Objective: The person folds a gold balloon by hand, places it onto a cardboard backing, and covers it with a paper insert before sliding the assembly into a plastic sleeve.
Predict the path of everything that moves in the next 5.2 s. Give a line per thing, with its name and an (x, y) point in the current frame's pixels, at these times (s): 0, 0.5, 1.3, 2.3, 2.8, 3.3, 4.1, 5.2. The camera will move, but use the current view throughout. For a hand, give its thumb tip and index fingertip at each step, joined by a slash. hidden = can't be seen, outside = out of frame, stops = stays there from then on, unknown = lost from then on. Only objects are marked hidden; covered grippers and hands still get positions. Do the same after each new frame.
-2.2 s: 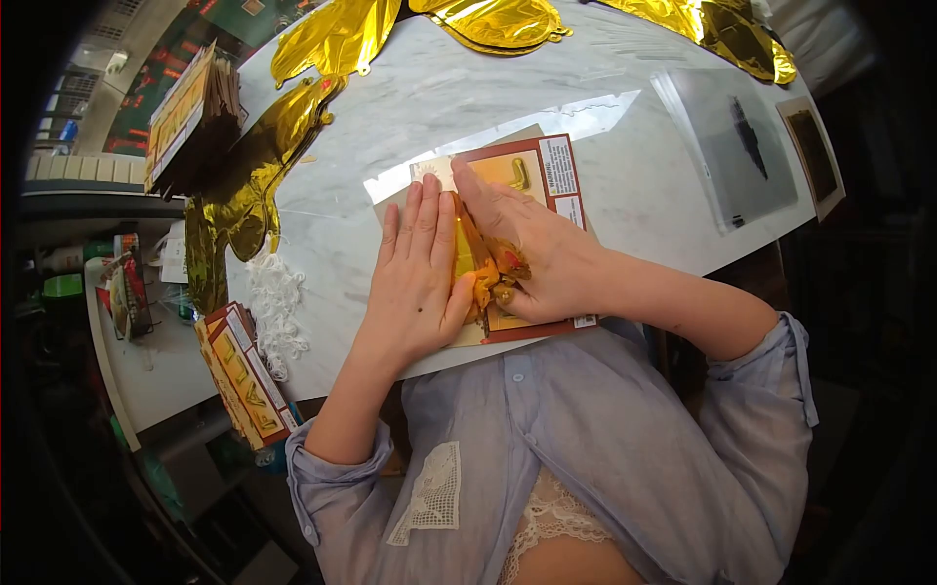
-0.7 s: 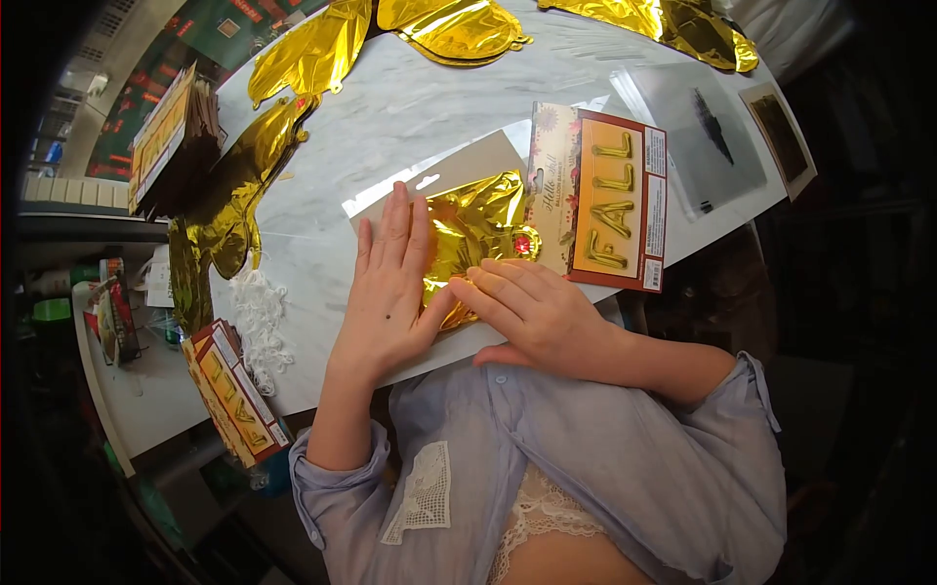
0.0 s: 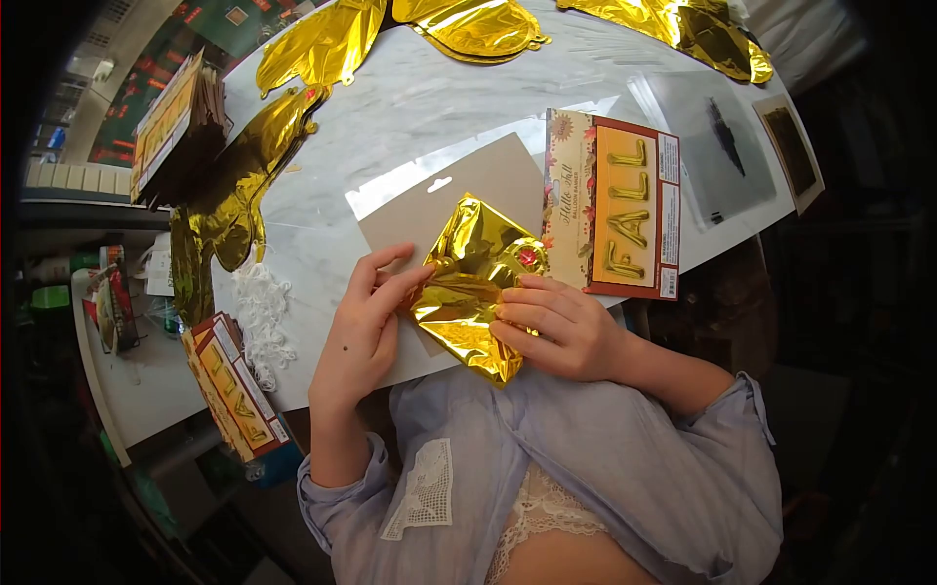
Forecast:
folded gold foil balloon: (474, 287) (501, 321) (446, 274) (482, 234) (477, 247) (463, 271) (455, 279) (444, 271)
gray-brown cardboard backing: (468, 241) (468, 241) (468, 241) (468, 241) (466, 259) (461, 267) stops
left hand: (388, 306)/(425, 267) (403, 316)/(406, 268) (406, 326)/(389, 291) (478, 307)/(440, 240) (453, 349)/(398, 266) (443, 315)/(417, 251) (425, 324)/(384, 277) (381, 314)/(387, 319)
right hand: (522, 339)/(503, 325) (543, 340)/(539, 320) (481, 216)/(469, 216) (512, 186)/(507, 151) (509, 201)/(503, 170) (497, 240)/(491, 198) (465, 298)/(455, 211) (543, 275)/(502, 279)

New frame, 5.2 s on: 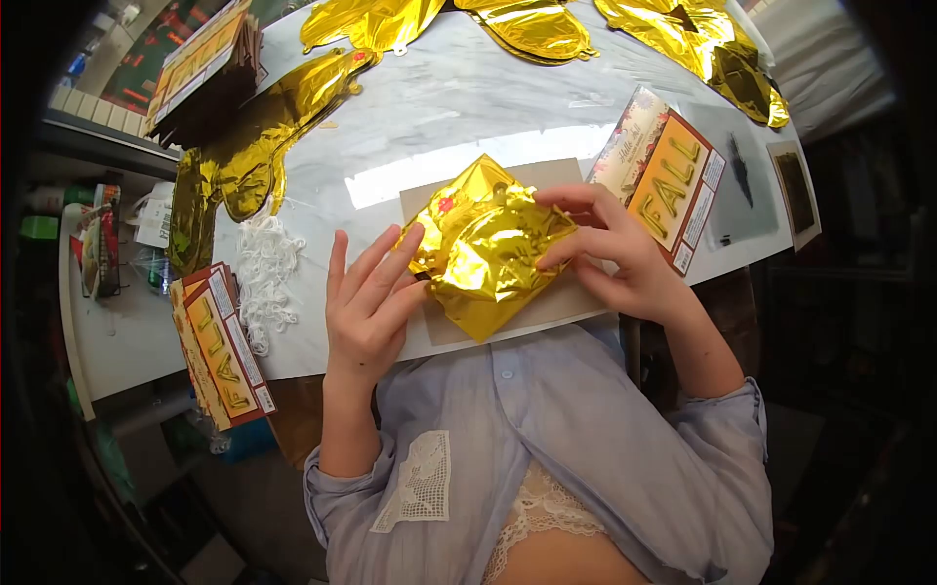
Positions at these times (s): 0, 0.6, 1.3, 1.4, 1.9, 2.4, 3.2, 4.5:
folded gold foil balloon: (485, 246) (501, 261) (506, 273) (506, 273) (506, 273) (500, 263) (476, 241) (484, 235)
left hand: (406, 283)/(414, 289) (423, 316)/(438, 299) (416, 290)/(418, 282) (420, 286)/(423, 276) (427, 290)/(436, 277) (442, 300)/(443, 285) (434, 299)/(437, 266) (445, 269)/(426, 205)
right hand: (578, 263)/(547, 259) (585, 274)/(575, 191) (578, 294)/(560, 261) (578, 293)/(560, 263) (583, 285)/(564, 266) (582, 274)/(563, 263) (542, 244)/(549, 237) (551, 234)/(550, 210)

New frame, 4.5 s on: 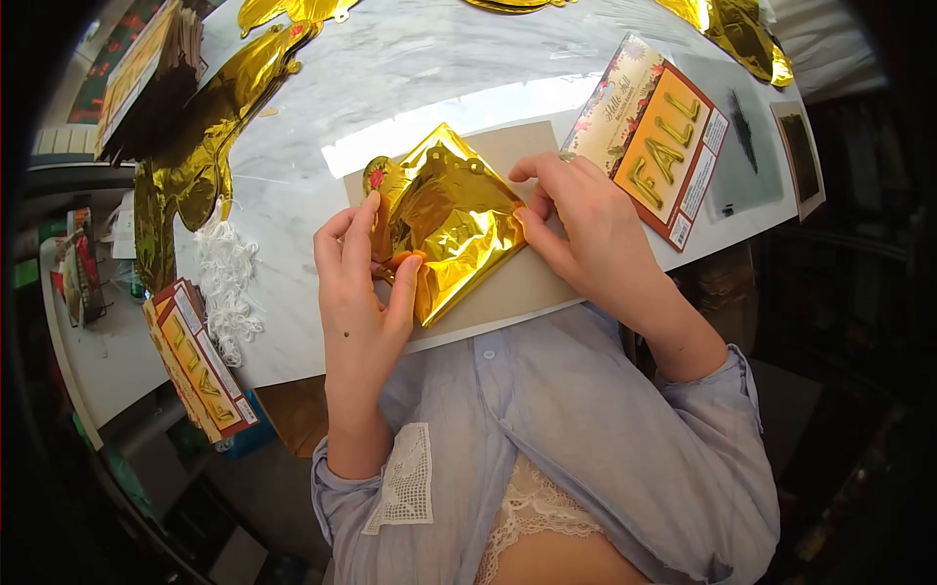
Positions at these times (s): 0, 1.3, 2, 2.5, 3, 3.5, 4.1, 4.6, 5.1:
folded gold foil balloon: (445, 221) hidden (422, 223) (420, 217) (417, 220) (412, 222) (415, 215) (411, 228) (407, 227)
left hand: (406, 261)/(374, 192) (330, 270)/(319, 217) (365, 267)/(370, 250) (473, 326)/(444, 247) (496, 351)/(446, 250) (494, 348)/(445, 250) (498, 341)/(446, 244) (347, 286)/(348, 271) (359, 283)/(354, 269)

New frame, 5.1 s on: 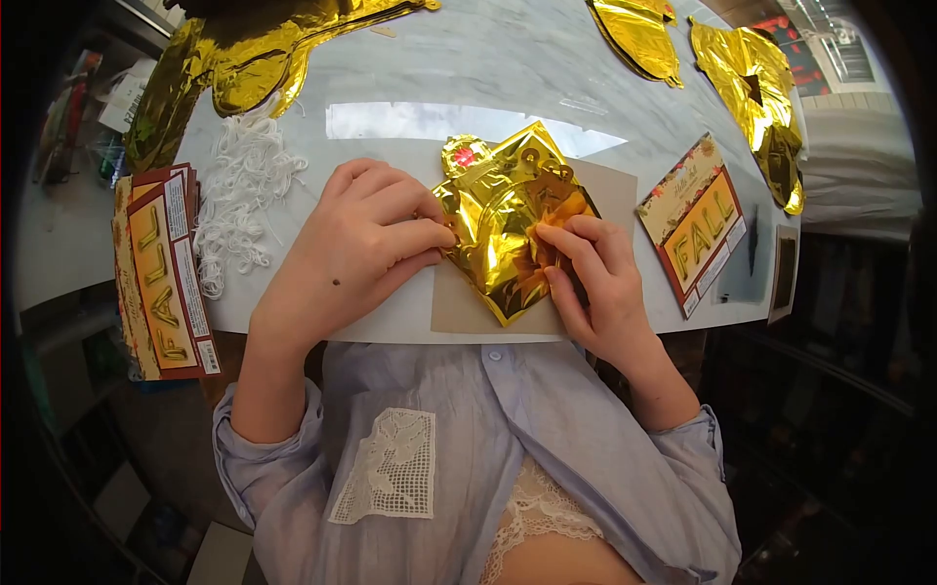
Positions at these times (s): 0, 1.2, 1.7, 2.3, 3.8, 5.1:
folded gold foil balloon: (514, 218) (517, 221) (520, 218) (512, 218) (514, 219) (509, 187)
left hand: (430, 254)/(437, 237) (438, 243)/(478, 173) (451, 254)/(485, 224) (438, 309)/(463, 249) (490, 366)/(506, 252) (383, 267)/(412, 219)

